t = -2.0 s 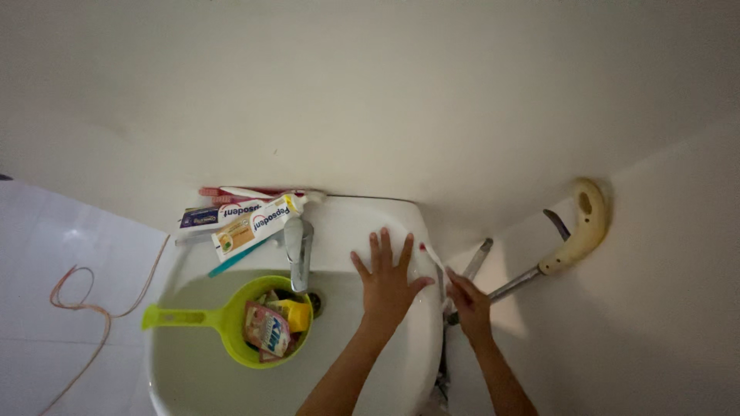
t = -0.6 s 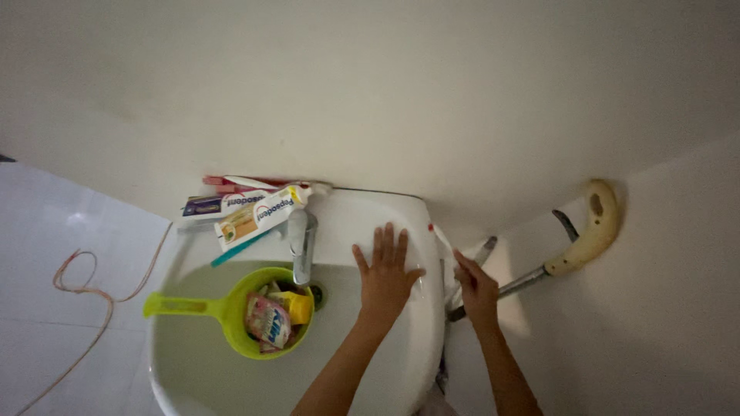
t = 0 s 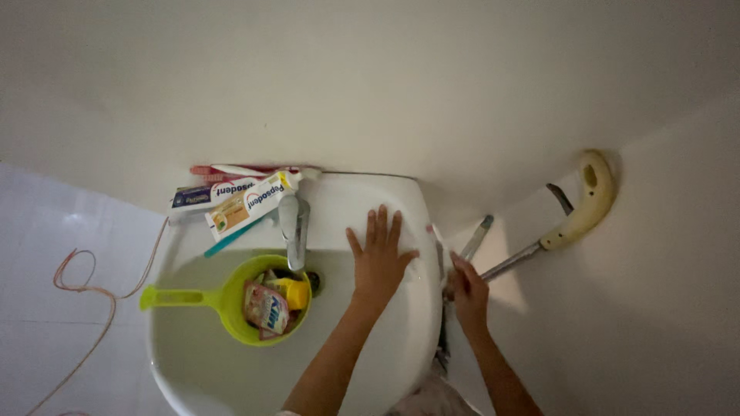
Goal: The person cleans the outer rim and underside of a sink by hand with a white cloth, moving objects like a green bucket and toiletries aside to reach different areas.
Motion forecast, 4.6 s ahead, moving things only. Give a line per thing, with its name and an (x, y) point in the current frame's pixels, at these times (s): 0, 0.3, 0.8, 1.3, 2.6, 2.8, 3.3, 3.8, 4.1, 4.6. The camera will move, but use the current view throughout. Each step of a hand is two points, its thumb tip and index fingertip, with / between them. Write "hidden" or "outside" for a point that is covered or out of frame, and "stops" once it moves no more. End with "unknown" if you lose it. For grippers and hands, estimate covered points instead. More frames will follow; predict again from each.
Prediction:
white and red toothbrush: (449, 257) (449, 284) (443, 303) (424, 318) (395, 318) (401, 333) (387, 303) (391, 261) (384, 253) (388, 242)
left hand: (415, 252)/(395, 213) (412, 257)/(400, 220) (399, 303)/(393, 270) (357, 322)/(358, 299) (294, 393)/(307, 381) (288, 397)/(300, 385) (297, 400)/(309, 385) (351, 306)/(352, 277) (343, 296)/(348, 263) (344, 288)/(351, 261)
right hand: (452, 272)/(453, 253) (450, 301)/(451, 282) (448, 322)/(444, 295) (432, 338)/(426, 315) (400, 338)/(398, 317) (399, 350)/(401, 328) (393, 326)/(389, 303) (399, 283)/(392, 257) (398, 279)/(391, 252) (397, 266)/(392, 239)

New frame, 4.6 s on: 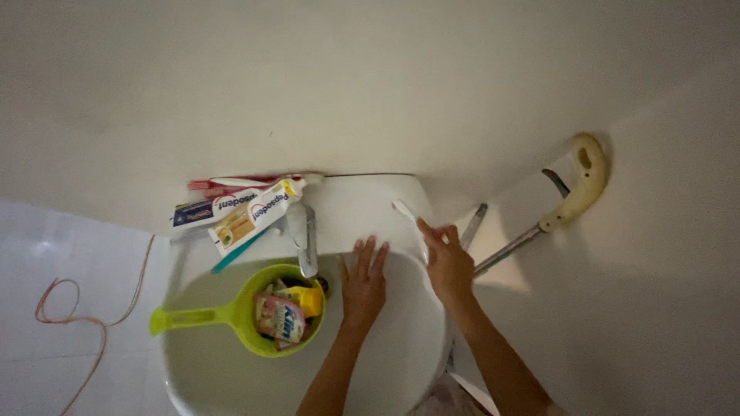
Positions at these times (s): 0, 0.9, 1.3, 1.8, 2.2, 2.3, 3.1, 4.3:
white and red toothbrush: (417, 223) (466, 241) (462, 274) (473, 292) (449, 343) (445, 357) outside outside
left hand: (378, 274)/(383, 245) (379, 270)/(381, 239) (386, 268)/(389, 234) (385, 272)/(394, 231) (398, 307)/(400, 269) (401, 326)/(402, 288) (335, 404)/(329, 405) (308, 401)/(302, 400)
right hand: (429, 245)/(422, 219) (475, 257)/(473, 242) (473, 286)/(470, 270) (482, 302)/(476, 287) (464, 357)/(458, 341) (454, 374)/(452, 356) outside outside

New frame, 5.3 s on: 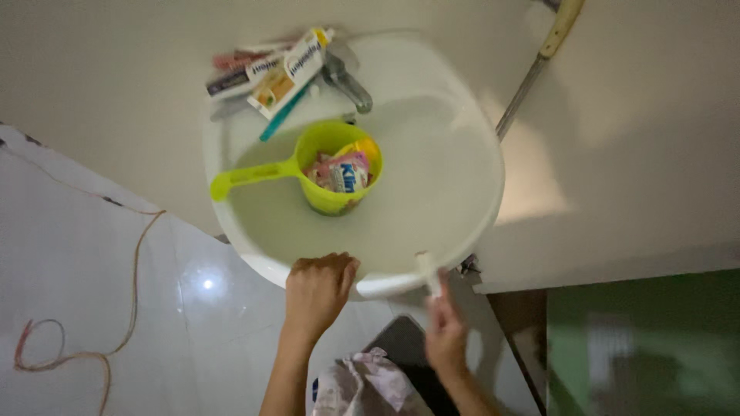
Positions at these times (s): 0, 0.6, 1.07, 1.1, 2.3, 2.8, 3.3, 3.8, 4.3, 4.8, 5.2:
white and red toothbrush: (435, 285) (481, 263) (453, 263) (442, 267) (392, 271) (413, 271) (397, 250) (406, 240) (408, 245) (410, 251) (389, 254)
left hand: (354, 263)/(351, 264) (387, 277)/(383, 269) (392, 259)/(383, 257) (393, 258)/(383, 256) (340, 296)/(331, 301) (329, 302)/(330, 301) (347, 294)/(348, 279) (359, 286)/(361, 270) (370, 284)/(372, 267) (361, 287)/(365, 274) (353, 295)/(359, 293)
right hand: (433, 303)/(443, 277) (471, 273)/(492, 257) (447, 262)/(468, 249) (442, 265)/(462, 253) (392, 268)/(401, 268) (406, 265)/(416, 265) (403, 247)/(400, 245) (411, 236)/(410, 232) (409, 226)/(407, 223) (415, 249)/(413, 244) (412, 253)/(414, 242)

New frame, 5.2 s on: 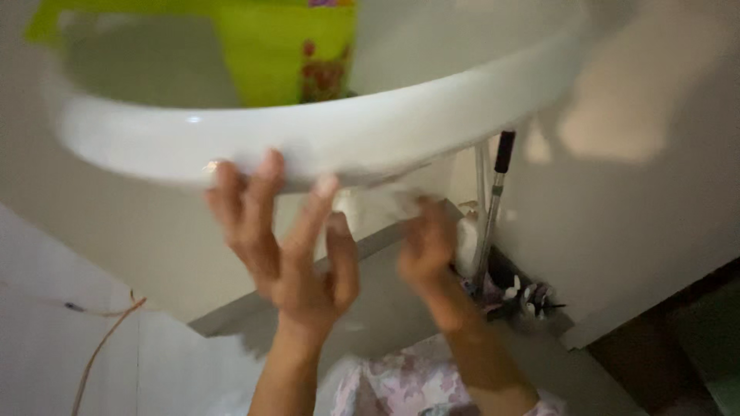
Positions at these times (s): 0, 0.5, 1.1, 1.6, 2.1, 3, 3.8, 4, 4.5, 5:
white and red toothbrush: (407, 205) (487, 186) (540, 152) (538, 150) (577, 123) (372, 196) (350, 182) (307, 179) (328, 187) (328, 179)
left hand: (328, 212)/(328, 179) (335, 179)/(305, 130) (333, 163)/(299, 114) (381, 217)/(328, 185) (374, 224)/(328, 187) (317, 246)/(254, 210) (291, 255)/(244, 220) (281, 256)/(235, 223) (287, 256)/(248, 222) (301, 258)/(263, 222)
right hand: (445, 195)/(446, 176) (482, 188)/(485, 174) (524, 169)/(518, 149) (528, 162)/(519, 141) (549, 140)/(540, 116) (378, 200)/(373, 182) (350, 185)/(343, 162) (313, 182)/(307, 172) (328, 185)/(328, 170) (333, 178)/(326, 157)

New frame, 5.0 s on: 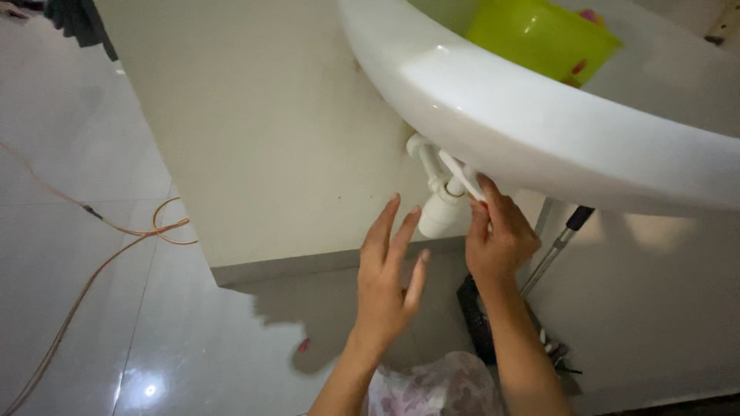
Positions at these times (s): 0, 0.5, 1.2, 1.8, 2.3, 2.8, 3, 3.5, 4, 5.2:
white and red toothbrush: (474, 193) (520, 224) (564, 253) (574, 250) (550, 229) (548, 232) (547, 234) (609, 237) (680, 217) outside
left hand: (425, 257)/(414, 213) (438, 261)/(435, 216) (457, 252)/(474, 219) (585, 156)/(591, 85) (601, 136)/(575, 111) (599, 120)/(554, 104) (583, 159)/(558, 104) (600, 198)/(613, 121) (603, 181)/(624, 106) (678, 114)/(640, 100)
right hand: (478, 194)/(485, 173) (526, 216)/(533, 200) (571, 242)/(579, 230) (582, 249)/(590, 234) (565, 220)/(565, 212) (536, 214)/(545, 207) (551, 224)/(560, 216) (600, 240)/(591, 226) (650, 214)/(617, 224) (729, 200)/(693, 203)

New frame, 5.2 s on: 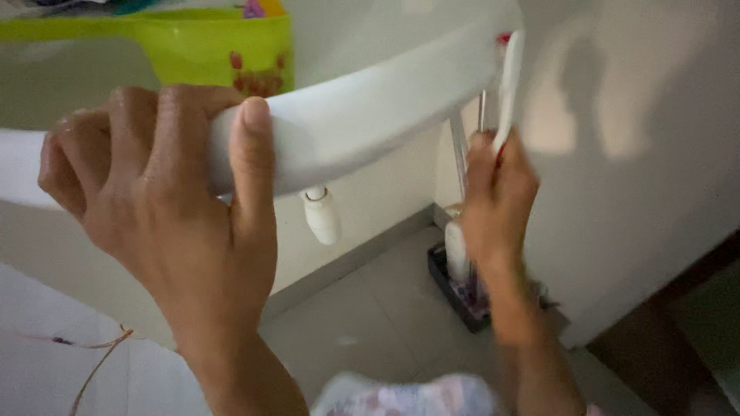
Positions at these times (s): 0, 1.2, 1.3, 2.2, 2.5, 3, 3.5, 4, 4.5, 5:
white and red toothbrush: (502, 133) (504, 110) (466, 159) (337, 17) (332, 120) (326, 135) (355, 110) (361, 176) (385, 174) (392, 112)
green water dipper with packets: (217, 52) (217, 52) (217, 52) (187, 89) (200, 91) (186, 90) stops
left hand: (248, 139)/(236, 130) (177, 205)/(172, 228) (174, 190)/(168, 221) (133, 88)/(140, 94) (131, 80)/(138, 69) outside outside (246, 62)/(260, 67) (266, 3)/(280, 3) outside
right hand: (481, 138)/(467, 150) (506, 113)/(524, 169) (474, 170)/(502, 221) (309, 24)/(320, 51) (312, 116)/(312, 122) (300, 109)/(296, 120) (267, 77)/(274, 100) (306, 147)/(304, 160) (308, 150)/(313, 162) (309, 128)/(312, 136)

